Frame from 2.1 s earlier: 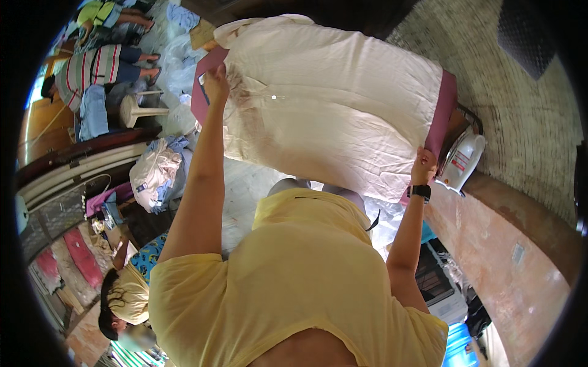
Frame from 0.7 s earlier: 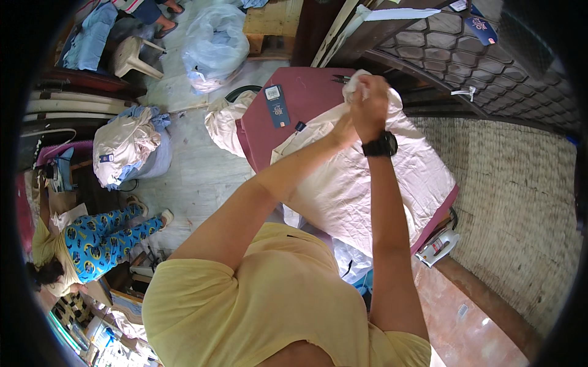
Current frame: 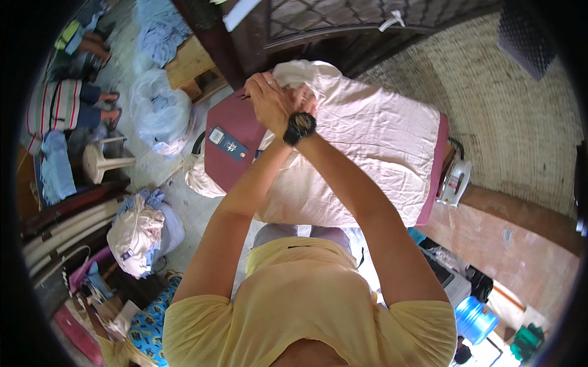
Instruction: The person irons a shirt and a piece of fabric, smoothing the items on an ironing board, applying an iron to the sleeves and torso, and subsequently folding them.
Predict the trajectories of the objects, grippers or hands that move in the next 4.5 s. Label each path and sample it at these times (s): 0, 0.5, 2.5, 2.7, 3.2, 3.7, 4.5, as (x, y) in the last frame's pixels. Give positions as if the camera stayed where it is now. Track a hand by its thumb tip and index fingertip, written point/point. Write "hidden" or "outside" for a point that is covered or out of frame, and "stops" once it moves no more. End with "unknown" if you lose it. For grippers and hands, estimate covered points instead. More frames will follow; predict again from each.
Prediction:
cream buttoned shirt: (347, 151) (356, 156) (378, 165) (379, 162) (375, 156) (360, 157) (366, 157)
small black thread snips: (246, 95) (414, 161) (408, 222) (412, 227) (433, 222) (422, 177) (346, 157)
left hand: (318, 104)/(315, 96) (348, 57)/(358, 49) (423, 124)/(430, 126) (417, 100)/(421, 99) (429, 130)/(440, 121) (265, 107)/(251, 103) (329, 153)/(331, 150)
right hand: (259, 99)/(257, 90) (410, 158)/(412, 159) (400, 217)/(407, 218) (403, 220)/(407, 222) (424, 213)/(431, 213) (414, 174)/(422, 164) (341, 156)/(345, 149)

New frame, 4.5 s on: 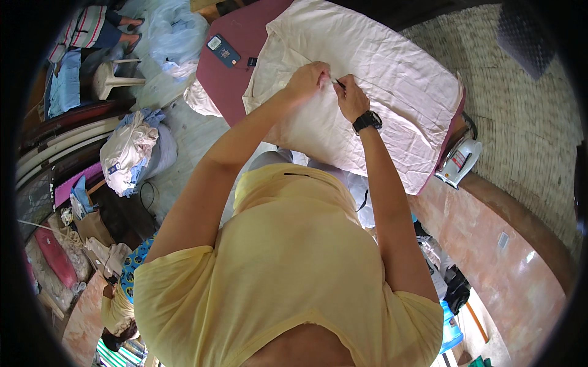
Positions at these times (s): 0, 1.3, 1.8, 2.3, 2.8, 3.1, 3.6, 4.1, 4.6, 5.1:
small black thread snips: (340, 84) (332, 84) (322, 77) (323, 78) (323, 79) (319, 76) (320, 77) (331, 74) (288, 82) (290, 77)
left hand: (323, 78)/(325, 76) (311, 75)/(313, 73) (313, 78)/(313, 73) (307, 76)/(303, 71) (299, 70)/(296, 67) (296, 72)/(299, 70) (298, 69)/(304, 73) (272, 86)/(267, 87) (273, 86)/(274, 80) (274, 80)/(273, 75)
right hand: (336, 84)/(342, 79) (325, 81)/(331, 80) (322, 78)/(325, 76) (318, 80)/(321, 73) (314, 82)/(322, 72) (313, 78)/(320, 73) (317, 77)/(321, 75) (323, 73)/(330, 71) (285, 84)/(286, 77) (285, 82)/(287, 77)

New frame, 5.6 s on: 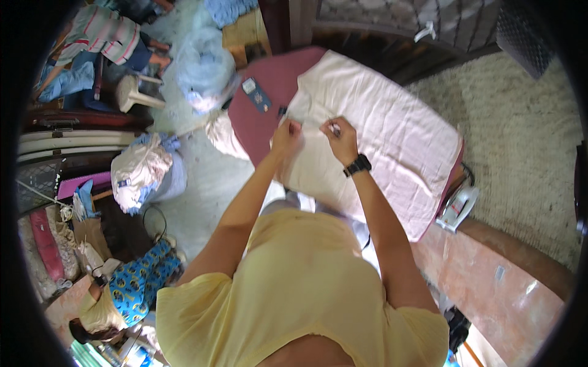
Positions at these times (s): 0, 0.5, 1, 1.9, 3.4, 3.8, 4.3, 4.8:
cream buttoned shirt: (372, 142) (372, 142) (372, 142) (367, 141) (393, 159) (394, 163) (393, 157) (393, 157)
small black thread snips: (334, 129) outside outside (311, 55) stops
left hand: (298, 129)/(297, 127) (276, 129)/(273, 126) (265, 131)/(263, 130) (266, 123)/(263, 119) (402, 172)/(411, 167) (416, 208)/(433, 202) (413, 210)/(431, 203) (433, 186)/(441, 184)
right hand: (322, 126)/(328, 124) outside outside (312, 81)/(315, 71) (401, 240)/(409, 238) (398, 236)/(405, 238) (420, 235)/(425, 237) (468, 199)/(460, 207)

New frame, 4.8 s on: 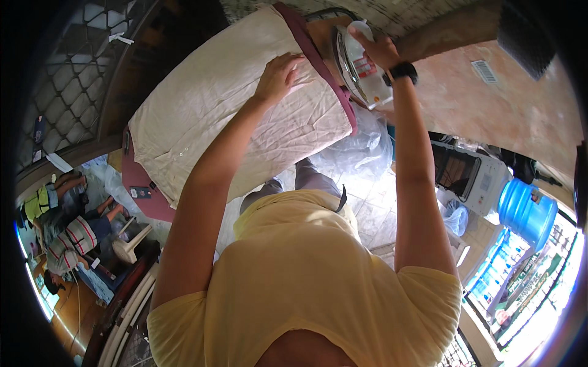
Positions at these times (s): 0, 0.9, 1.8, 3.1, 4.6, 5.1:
cream buttoned shirt: (239, 106) (239, 106) (235, 106) (233, 118) (238, 112) (239, 113)
white electric iron: (362, 66) (342, 120) (305, 70) (286, 45) (281, 78) (237, 103)
left hand: (299, 73)/(304, 60) (304, 80)/(312, 64) (282, 33)/(279, 25) (172, 176)/(165, 176) (162, 164)/(160, 169) (160, 169)/(157, 174)
right hand: (346, 35)/(362, 47) (330, 112)/(349, 114) (290, 62)/(318, 64) (279, 45)/(284, 30) (291, 86)/(289, 65) (247, 109)/(244, 87)

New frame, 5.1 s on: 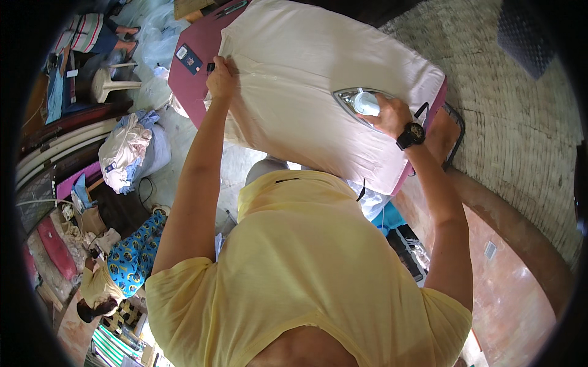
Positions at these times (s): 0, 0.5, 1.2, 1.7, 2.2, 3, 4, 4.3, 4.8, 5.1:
white electric iron: (367, 107) (339, 93) (370, 115) (311, 88) (322, 90) (303, 83) (362, 114) (391, 141) (396, 142) (402, 130)
left hand: (230, 60)/(222, 60) (243, 59)/(232, 61) (240, 63)/(233, 62) stops
right hand: (361, 114)/(375, 98) (330, 100)/(346, 81) (362, 125)/(375, 105) (304, 95)/(321, 78) (314, 95)/(330, 81) (294, 96)/(313, 81) (350, 123)/(368, 108) (385, 125)/(402, 136) (404, 122)/(413, 138) (409, 111)/(416, 131)

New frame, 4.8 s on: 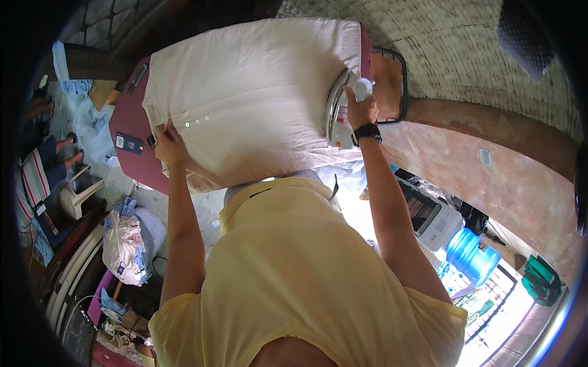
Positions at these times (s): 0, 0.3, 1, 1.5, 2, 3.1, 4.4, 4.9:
cream buttoned shirt: (257, 106) (256, 105) (251, 100) (246, 106) (242, 110) (237, 121) (241, 111) (249, 106)
white electric iron: (347, 108) (347, 95) (322, 108) (247, 114) (208, 93) (187, 97) (205, 88) (242, 105)
right hand: (344, 87)/(361, 96) (344, 75)/(360, 88) (317, 115)/(325, 98) (247, 121)/(248, 101) (203, 102)/(206, 79) (186, 106)/(182, 86) (196, 99)/(201, 78) (239, 111)/(243, 91)

